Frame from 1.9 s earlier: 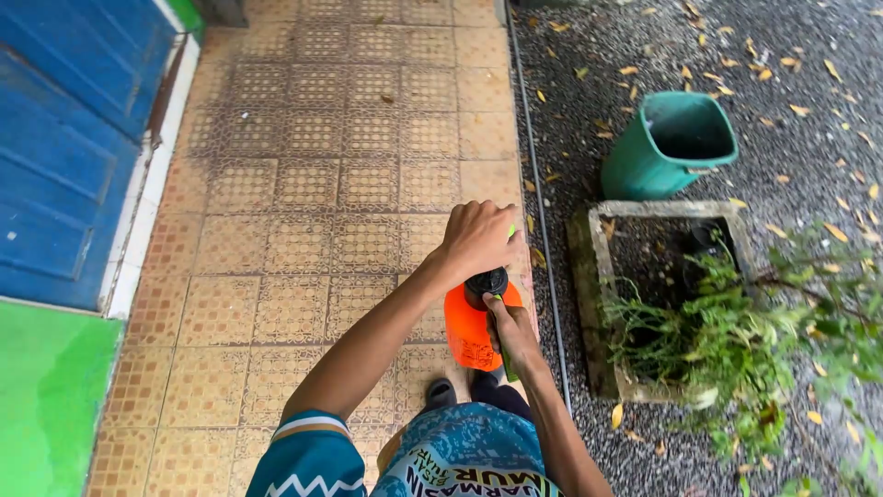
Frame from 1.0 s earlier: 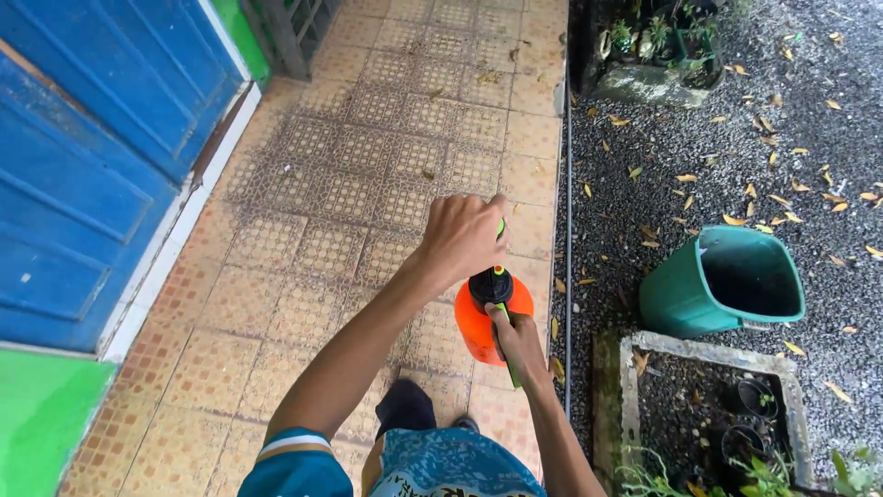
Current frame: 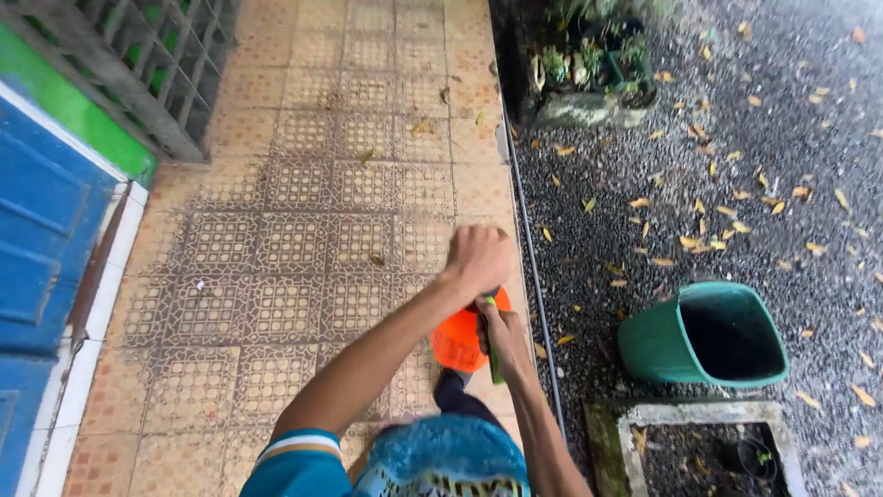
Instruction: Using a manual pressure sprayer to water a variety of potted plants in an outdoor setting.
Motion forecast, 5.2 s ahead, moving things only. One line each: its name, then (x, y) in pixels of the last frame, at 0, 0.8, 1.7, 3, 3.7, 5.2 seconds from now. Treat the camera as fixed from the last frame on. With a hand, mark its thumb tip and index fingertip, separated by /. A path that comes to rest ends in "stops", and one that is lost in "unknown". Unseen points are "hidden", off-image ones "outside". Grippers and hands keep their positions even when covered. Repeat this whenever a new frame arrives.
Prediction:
orange pressure sprayer with black and green pump head: (470, 322) (507, 65) outside outside outside outside
left hand: (495, 258)/(490, 253) outside outside outside outside outside
right hand: (478, 298)/(480, 332) (506, 81)/(501, 100) outside outside outside outside

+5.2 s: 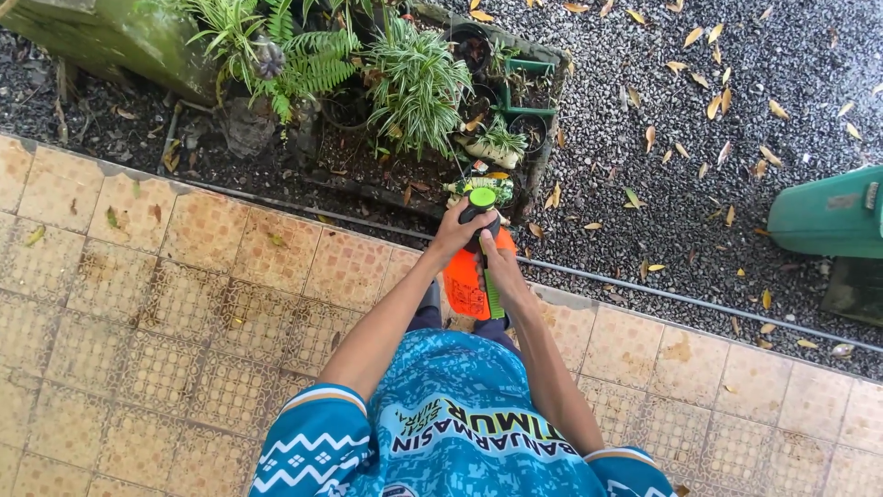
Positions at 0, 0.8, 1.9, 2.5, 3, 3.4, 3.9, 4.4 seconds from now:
orange pressure sprayer with black and green pump head: (477, 257) (477, 260) (513, 230) (501, 169) (435, 142) (445, 127) (454, 121) (456, 122)
left hand: (500, 218)/(491, 207) (491, 218)/(481, 208) (546, 185)/(525, 169) (530, 105)/(505, 98) (470, 88)/(455, 81) (477, 66)/(462, 66) (486, 61)/(471, 57) (488, 62)/(474, 61)
right hand: (482, 230)/(473, 261) (484, 233)/(475, 264) (524, 216)/(505, 242) (513, 142)/(499, 190) (447, 125)/(432, 163) (454, 99)/(441, 143) (467, 88)/(451, 135) (468, 93)/(454, 137)

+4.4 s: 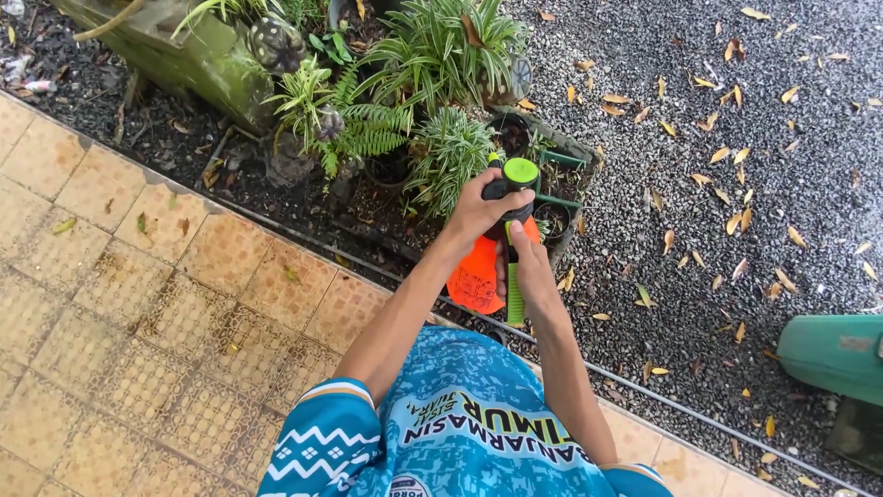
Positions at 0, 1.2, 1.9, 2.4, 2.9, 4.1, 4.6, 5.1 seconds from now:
left hand: (537, 198)/(523, 189) (527, 205)/(511, 195) (543, 177)/(534, 161) (521, 191)/(511, 177) (520, 195)/(516, 164) (547, 198)/(530, 191) (544, 201)/(528, 193) (533, 201)/(517, 195)

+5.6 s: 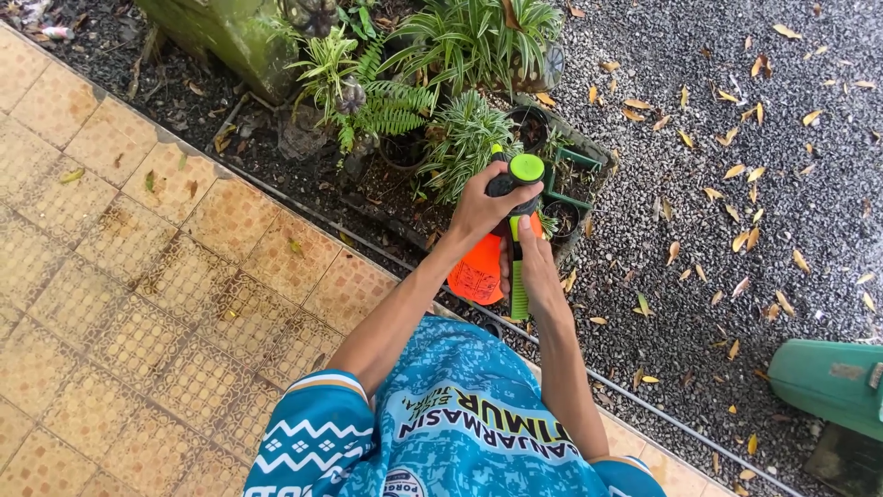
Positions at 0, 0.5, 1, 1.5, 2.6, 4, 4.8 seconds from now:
orange pressure sprayer with black and green pump head: (499, 236) (514, 239) (524, 236) (517, 233) (494, 244) (522, 247) (513, 238)
left hand: (542, 193)/(526, 184) (564, 197)/(548, 189) (576, 197)/(560, 188) (566, 191)/(549, 184) (540, 199)/(521, 190) (574, 207)/(557, 195) (561, 198)/(543, 187)
right hand: (521, 217)/(496, 252) (539, 222)/(509, 254) (548, 221)/(520, 252) (540, 216)/(514, 248) (513, 226)/(491, 259) (545, 233)/(516, 262) (534, 225)/(510, 254)

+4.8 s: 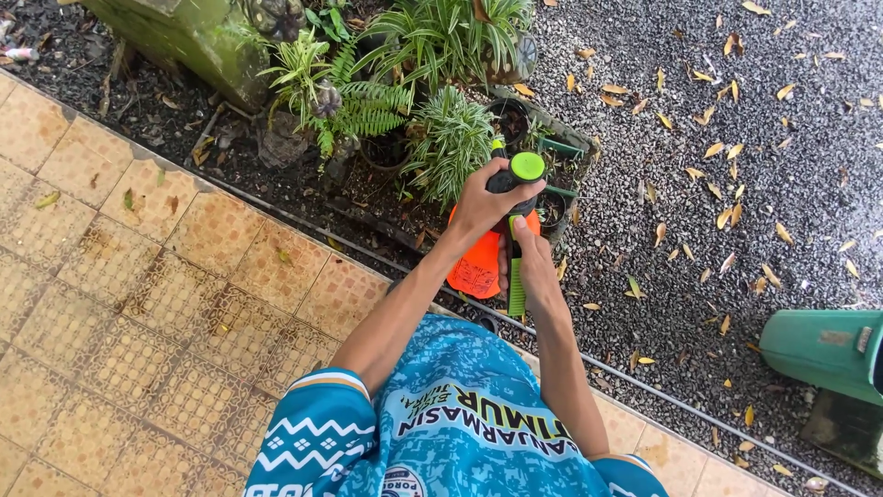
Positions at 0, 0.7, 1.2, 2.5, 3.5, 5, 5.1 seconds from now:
left hand: (543, 189)/(525, 179) (537, 192)/(518, 182) (528, 196)/(509, 187) (563, 184)/(544, 172) (560, 177)/(540, 165) (549, 179)/(531, 167) (550, 179)/(532, 167)
right hand: (518, 218)/(496, 249) (512, 220)/(490, 252) (502, 222)/(483, 255) (532, 211)/(504, 240) (530, 202)/(502, 232) (516, 209)/(494, 233) (520, 208)/(495, 232)

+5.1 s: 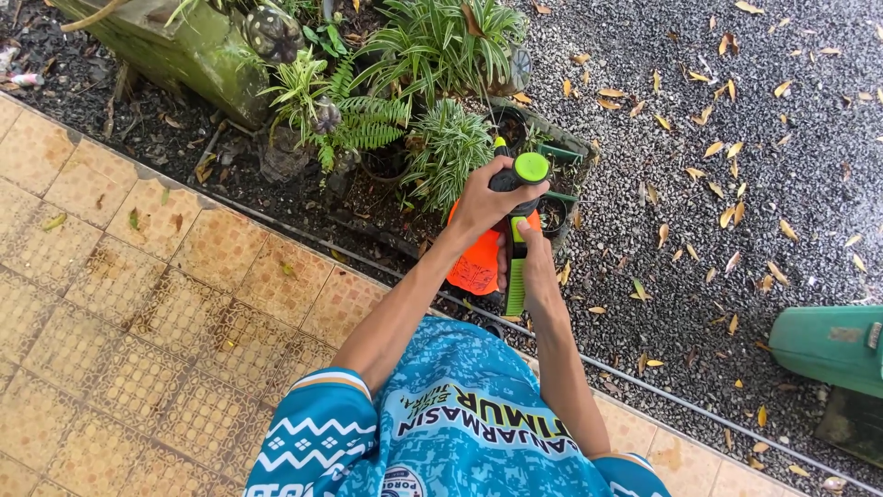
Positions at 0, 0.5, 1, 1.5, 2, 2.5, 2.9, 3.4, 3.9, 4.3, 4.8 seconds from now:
orange pressure sprayer with black and green pump head: (498, 231) (501, 234) (488, 245) (470, 244) (456, 249) (499, 271) (518, 285) (426, 295) (305, 318) (282, 351) (251, 424)
left hand: (548, 191)/(530, 179) (551, 193)/(532, 180) (535, 207)/(517, 195) (518, 211)/(503, 199) (503, 217)/(488, 203) (544, 230)/(521, 220) (554, 241)/(530, 233) (446, 248)/(427, 238) (329, 279)/(329, 256) (305, 316)/(312, 288) (283, 399)/(291, 362)
right hand: (519, 221)/(496, 245) (522, 221)/(498, 248) (510, 231)/(485, 260) (483, 238)/(463, 260) (469, 242)/(449, 265) (509, 259)/(491, 286) (527, 275)/(515, 303) (433, 282)/(429, 314) (318, 309)/(313, 337) (291, 342)/(288, 366) (263, 420)/(253, 441)

